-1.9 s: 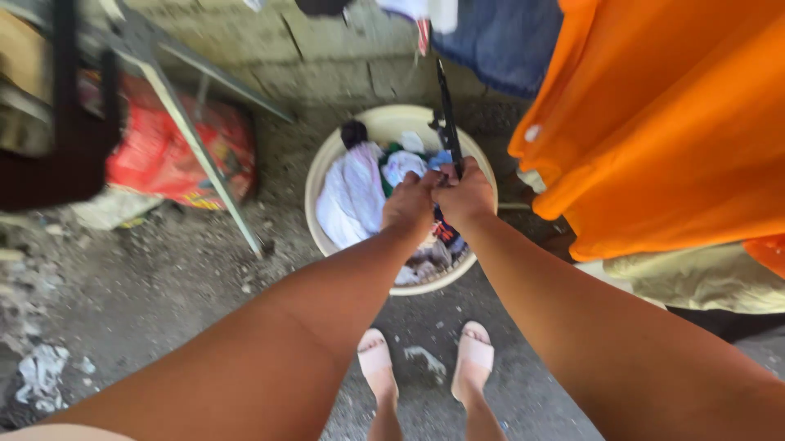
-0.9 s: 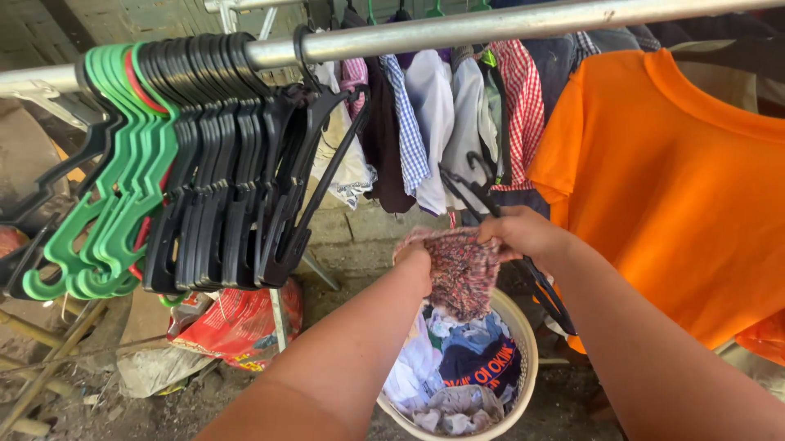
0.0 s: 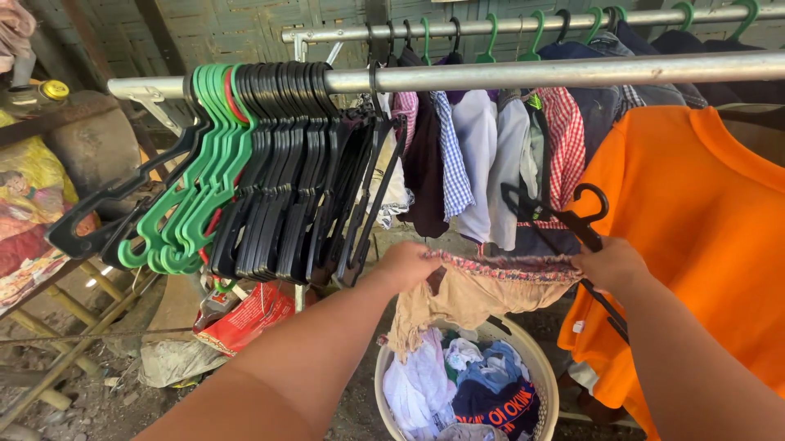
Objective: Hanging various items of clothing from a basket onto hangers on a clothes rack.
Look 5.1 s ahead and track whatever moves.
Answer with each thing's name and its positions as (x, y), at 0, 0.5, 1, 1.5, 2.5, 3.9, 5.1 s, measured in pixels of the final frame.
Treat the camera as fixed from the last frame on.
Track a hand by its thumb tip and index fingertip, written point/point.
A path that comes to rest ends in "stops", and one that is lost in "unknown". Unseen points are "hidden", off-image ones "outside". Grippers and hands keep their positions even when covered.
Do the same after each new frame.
black plastic hanger: (577, 245) (529, 238) (508, 256) (518, 242) (532, 236) (557, 238) (550, 206)
beige shorts with floral trim: (472, 292) (475, 306) (473, 314) (490, 312) (517, 308) (471, 297) (474, 303)
left hand: (437, 262)/(425, 261) (477, 217)/(485, 222) (516, 242)/(503, 233) (508, 285)/(501, 264) (503, 234)/(506, 241) (477, 208)/(486, 216) (494, 203)/(503, 213)
right hand: (574, 261)/(586, 264) (509, 245)/(516, 248) (501, 287)/(496, 274) (495, 238)/(506, 243) (525, 229)/(528, 254) (554, 224)/(551, 238) (541, 241)/(549, 234)

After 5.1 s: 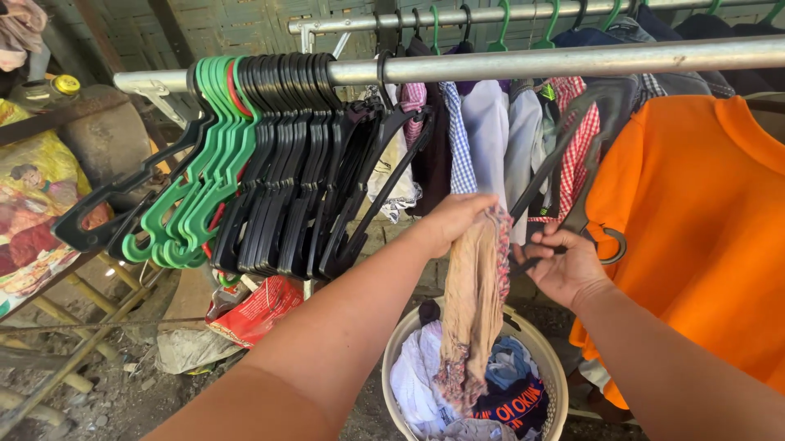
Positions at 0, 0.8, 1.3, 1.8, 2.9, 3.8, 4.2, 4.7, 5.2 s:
black plastic hanger: (554, 202) (553, 200) (513, 245) (535, 251) (563, 263) (557, 272) (533, 221) (555, 210) (546, 208)
beige shorts with floral trim: (473, 300) (438, 288) (479, 302) (501, 304) (521, 318) (542, 320) (527, 286) (534, 270) (575, 303)
left hand: (496, 199)/(505, 209) (473, 180)/(477, 194) (438, 167)/(443, 181) (439, 190)/(444, 205) (443, 191)/(444, 209) (467, 188)/(465, 202) (446, 204)/(430, 208) (498, 256)/(500, 268) (537, 200)/(517, 221)
right hand: (544, 238)/(553, 231) (538, 229)/(550, 221) (530, 282)/(532, 286) (554, 283)/(540, 284) (593, 291)/(575, 290) (598, 304)/(577, 308) (535, 238)/(535, 241) (566, 226)/(560, 232) (550, 227)/(539, 212)

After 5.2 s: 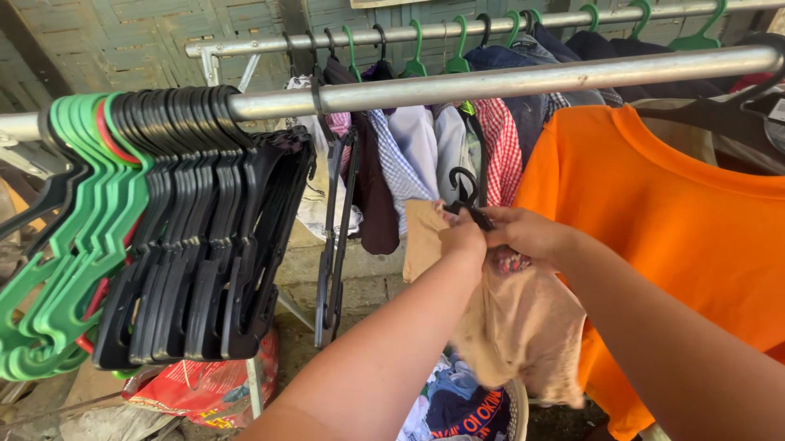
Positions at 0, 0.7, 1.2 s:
black plastic hanger: (473, 217) (477, 188) (504, 165)
beige shorts with floral trim: (515, 306) (503, 294) (535, 274)
left hand: (464, 209)/(449, 231) (457, 196)/(454, 171) (425, 99)/(455, 119)
right hand: (480, 237)/(468, 223) (521, 258)/(516, 212) (590, 213)/(565, 202)

